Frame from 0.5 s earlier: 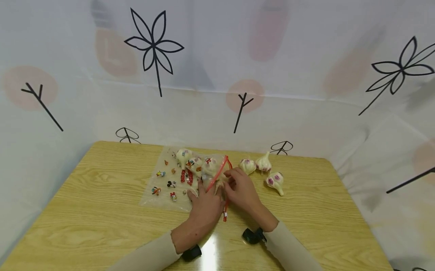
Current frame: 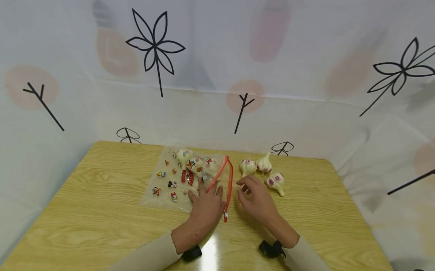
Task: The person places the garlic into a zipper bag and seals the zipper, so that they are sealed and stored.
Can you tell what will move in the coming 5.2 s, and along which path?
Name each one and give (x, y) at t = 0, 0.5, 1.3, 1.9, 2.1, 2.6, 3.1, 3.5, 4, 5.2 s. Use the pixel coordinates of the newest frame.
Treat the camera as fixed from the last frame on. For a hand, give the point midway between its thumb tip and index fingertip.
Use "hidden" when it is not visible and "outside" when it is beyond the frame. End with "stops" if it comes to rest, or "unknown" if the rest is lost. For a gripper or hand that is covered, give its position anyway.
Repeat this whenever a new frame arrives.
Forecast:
garlic bulb: (276, 181) (276, 181) (275, 181) (275, 181) (275, 181) (274, 181) (270, 179) (272, 182) (269, 183) (251, 181)
right hand: (244, 188) (268, 189) (291, 181) (287, 185) (287, 186) (287, 186) (287, 188) (282, 185) (276, 185) (258, 181)

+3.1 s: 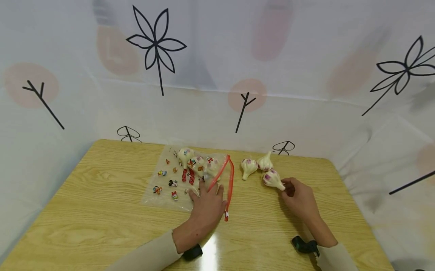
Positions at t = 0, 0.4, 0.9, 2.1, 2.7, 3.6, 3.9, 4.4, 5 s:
garlic bulb: (271, 178) (273, 182) (271, 182) (252, 180) (239, 178) (227, 173) (223, 172) (213, 172) (211, 167)
right hand: (289, 188) (283, 185) (277, 184) (259, 181) (245, 179) (237, 174) (234, 173) (225, 172) (223, 173)

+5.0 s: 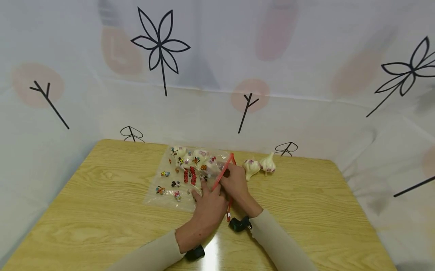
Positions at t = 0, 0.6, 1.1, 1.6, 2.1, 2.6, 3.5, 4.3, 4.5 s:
garlic bulb: (251, 166) (251, 166) (252, 166) (252, 166) (249, 167) (246, 167) (247, 166) (231, 178) (229, 179)
right hand: (226, 174) (231, 173) (245, 166) (258, 161) (254, 166) (252, 167) (253, 166) (237, 179) (235, 178)

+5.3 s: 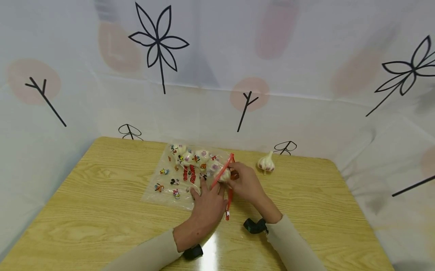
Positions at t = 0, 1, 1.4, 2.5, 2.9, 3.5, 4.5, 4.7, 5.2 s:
garlic bulb: (224, 175) (214, 172) (212, 172) (208, 173) stops
right hand: (232, 174) (223, 173) (223, 174) (220, 174) (222, 175) (232, 171) (266, 154) (270, 153) (273, 158)

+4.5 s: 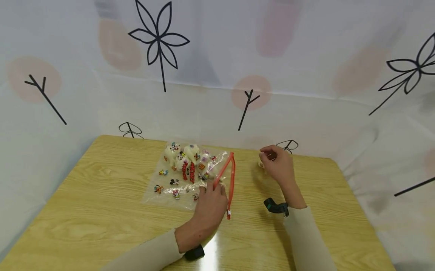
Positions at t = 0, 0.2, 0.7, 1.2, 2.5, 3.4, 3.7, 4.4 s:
garlic bulb: (263, 162) (263, 162) (267, 162) (264, 162) (241, 168) (229, 171) (226, 168) (222, 167)
right hand: (267, 153) (272, 152) (274, 157) (271, 161) (248, 169) (236, 175) (236, 178) (232, 174)

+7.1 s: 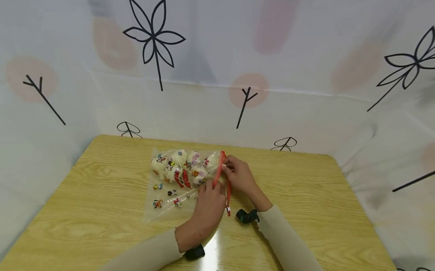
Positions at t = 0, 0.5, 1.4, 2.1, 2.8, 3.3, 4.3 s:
left hand: (228, 191) (227, 191) (227, 190) (227, 190) (230, 192) (233, 195) (245, 229)
right hand: (228, 167) (226, 174) (225, 178) (243, 179) (238, 197) (235, 208) (237, 206)

